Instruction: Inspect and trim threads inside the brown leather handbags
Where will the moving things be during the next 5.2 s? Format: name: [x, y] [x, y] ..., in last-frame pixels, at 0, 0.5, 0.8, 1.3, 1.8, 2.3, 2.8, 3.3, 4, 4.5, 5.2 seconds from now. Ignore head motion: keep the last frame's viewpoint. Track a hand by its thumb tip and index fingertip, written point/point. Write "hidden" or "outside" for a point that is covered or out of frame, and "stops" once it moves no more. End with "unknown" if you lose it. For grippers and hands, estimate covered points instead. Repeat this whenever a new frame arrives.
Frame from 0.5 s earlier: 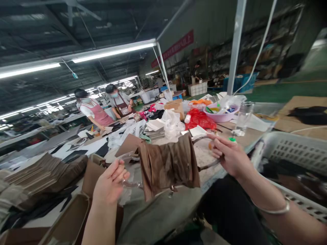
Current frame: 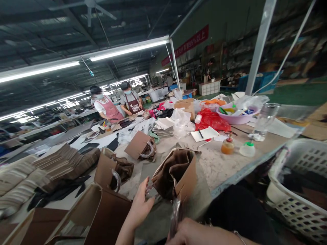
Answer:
brown leather handbag: [175, 176] [179, 180] [178, 192] [179, 189] [178, 186] [177, 187] [178, 186] [178, 185] stops
left hand: [153, 195]/[148, 178] [160, 181]/[157, 171] [160, 182]/[156, 170] [159, 179]/[159, 172] [160, 178]/[159, 173] [161, 177]/[159, 172] [161, 177]/[159, 173] [162, 175]/[159, 171] [163, 172]/[162, 170] stops

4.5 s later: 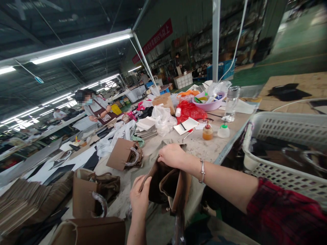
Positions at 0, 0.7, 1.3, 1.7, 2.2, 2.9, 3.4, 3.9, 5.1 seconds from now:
brown leather handbag: [169, 186] [170, 186] [170, 185] [170, 184] [171, 185] [171, 184] [172, 182] [170, 181] [156, 180]
left hand: [150, 180]/[150, 178] [150, 180]/[150, 178] [155, 171]/[153, 168] [155, 161]/[153, 165] [156, 162]/[155, 167] [162, 161]/[160, 154] [160, 154]/[160, 156] [162, 151]/[161, 155] [133, 164]/[132, 169]
right hand: [160, 159]/[164, 157] [159, 159]/[163, 158] [158, 158]/[161, 156] [163, 156]/[162, 151] [165, 150]/[167, 151] [165, 149]/[166, 151] [168, 151]/[168, 145] [195, 190]/[184, 180] [183, 170]/[178, 149]

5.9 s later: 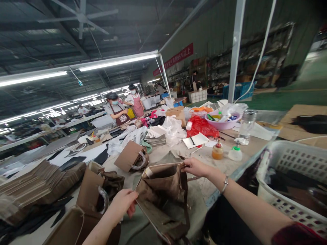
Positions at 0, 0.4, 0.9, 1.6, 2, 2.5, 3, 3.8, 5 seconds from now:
brown leather handbag: [163, 199] [169, 192] [168, 192] [166, 195] [167, 198] [166, 200] [167, 200] stops
left hand: [139, 193]/[135, 201] [172, 182]/[167, 171] [160, 170]/[159, 172] [161, 167]/[161, 170] stops
right hand: [182, 170]/[180, 170] [181, 171]/[176, 168] [176, 166]/[178, 169] [172, 168]/[173, 168] [171, 166]/[178, 172] [171, 170]/[172, 168] [170, 167]/[176, 172] [169, 173]/[172, 169] [165, 172]/[167, 168]

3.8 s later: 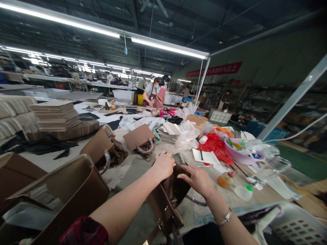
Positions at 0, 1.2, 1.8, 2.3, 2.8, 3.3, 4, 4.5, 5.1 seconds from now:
brown leather handbag: [168, 197] [169, 199] [170, 193] [174, 196] [174, 197] [173, 195] [176, 197] stops
right hand: [179, 174]/[182, 171] [176, 171]/[178, 168] [181, 169]/[183, 173] [185, 173]/[188, 177] [182, 175]/[188, 176] [180, 167]/[183, 170] [189, 176]/[192, 179] [180, 168]/[184, 170] [181, 165]/[184, 169]

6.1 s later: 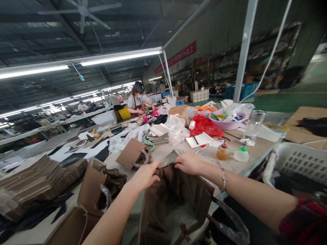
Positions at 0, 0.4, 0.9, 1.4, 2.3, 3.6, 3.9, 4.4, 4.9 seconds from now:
brown leather handbag: [176, 204] [182, 203] [183, 200] [181, 201] [177, 203] [177, 205] [177, 204] stops
left hand: [158, 179]/[161, 165] [172, 171]/[171, 169] [169, 167]/[166, 170] [167, 168]/[166, 171] [164, 172]/[165, 162] [163, 169]/[163, 171] stops
right hand: [176, 166]/[179, 167] [178, 165]/[181, 166] [174, 166]/[177, 165] [173, 166]/[174, 165] [172, 164]/[174, 165] [172, 164]/[173, 165] [169, 168]/[169, 163] stops

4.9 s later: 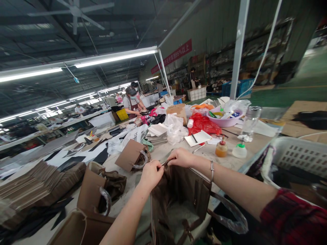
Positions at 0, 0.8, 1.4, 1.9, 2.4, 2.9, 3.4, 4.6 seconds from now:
brown leather handbag: [180, 203] [175, 204] [175, 205] [180, 198] [179, 192] stops

